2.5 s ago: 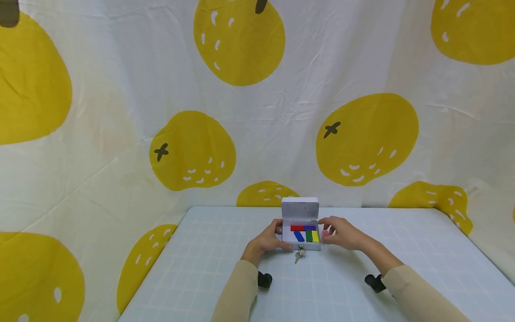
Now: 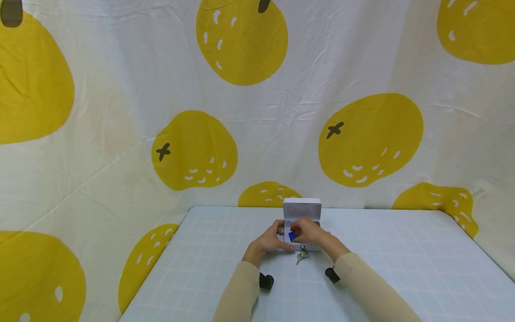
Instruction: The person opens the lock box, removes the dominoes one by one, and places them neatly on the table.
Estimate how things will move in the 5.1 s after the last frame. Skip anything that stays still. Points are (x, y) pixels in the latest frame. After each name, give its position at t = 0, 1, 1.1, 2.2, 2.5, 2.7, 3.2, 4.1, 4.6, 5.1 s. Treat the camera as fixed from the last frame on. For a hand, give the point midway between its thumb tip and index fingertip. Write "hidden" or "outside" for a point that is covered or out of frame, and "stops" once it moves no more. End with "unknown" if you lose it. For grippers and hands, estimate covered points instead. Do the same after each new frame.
blue domino: (292, 237) (289, 236) (291, 236) (299, 231) (303, 230) (306, 229) (312, 230) (328, 230) (336, 232) (340, 235)
right hand: (291, 239) (289, 239) (289, 239) (298, 235) (303, 234) (306, 233) (312, 234) (327, 236) (335, 238) (338, 240)

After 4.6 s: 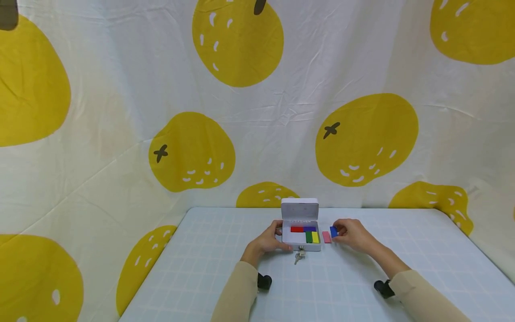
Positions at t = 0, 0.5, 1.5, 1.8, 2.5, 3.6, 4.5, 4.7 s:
right hand: (333, 237) (336, 240) (335, 241) (336, 240) (335, 239) (310, 237) (301, 237) (303, 236)

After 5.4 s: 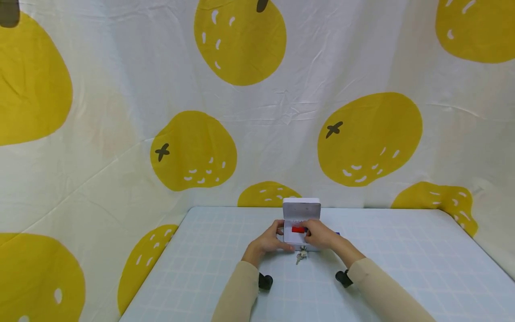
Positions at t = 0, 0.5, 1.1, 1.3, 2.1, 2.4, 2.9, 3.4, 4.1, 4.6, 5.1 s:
red domino: (299, 230) (297, 234) (293, 236) (293, 236) (291, 233) (291, 230) (294, 227) (302, 226) (315, 227) (324, 230) (334, 232)
right hand: (300, 236) (298, 238) (294, 238) (292, 238) (288, 237) (288, 235) (292, 231) (300, 230) (313, 231) (322, 235) (333, 237)

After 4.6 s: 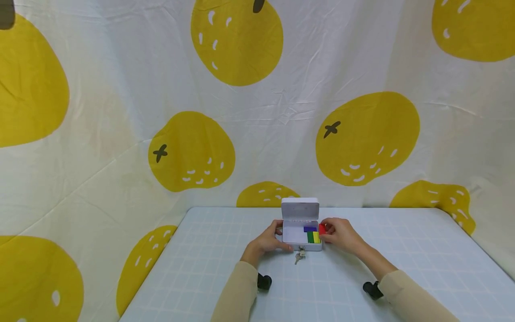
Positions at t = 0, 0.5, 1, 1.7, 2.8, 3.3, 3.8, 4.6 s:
red domino: (323, 230) (333, 231) (342, 232) (345, 234) stops
right hand: (321, 234) (331, 237) (342, 238) (345, 239) (346, 240) (347, 239) (334, 237) (314, 235)

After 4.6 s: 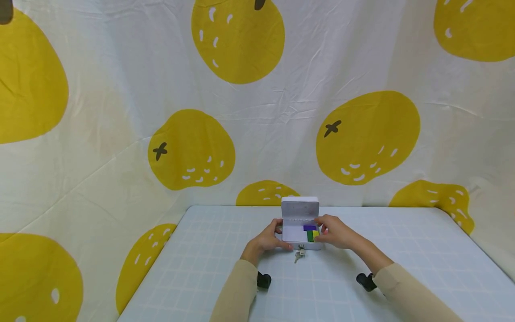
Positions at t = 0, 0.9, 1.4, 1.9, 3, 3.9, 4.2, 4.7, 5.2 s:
green domino: (310, 236) (309, 234) (306, 235) (304, 235) (299, 235) (297, 233) stops
right hand: (314, 234) (308, 240) (305, 240) (303, 238) (297, 239) (294, 238) (294, 239) (294, 238) (293, 234)

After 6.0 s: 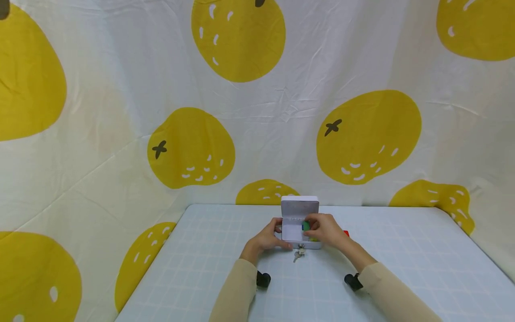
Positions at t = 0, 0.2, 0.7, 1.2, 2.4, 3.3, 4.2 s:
green domino: (306, 226) (310, 226) (319, 228) (331, 229) (356, 234) stops
right hand: (305, 230) (309, 230) (319, 233) (329, 235) (355, 239) stops

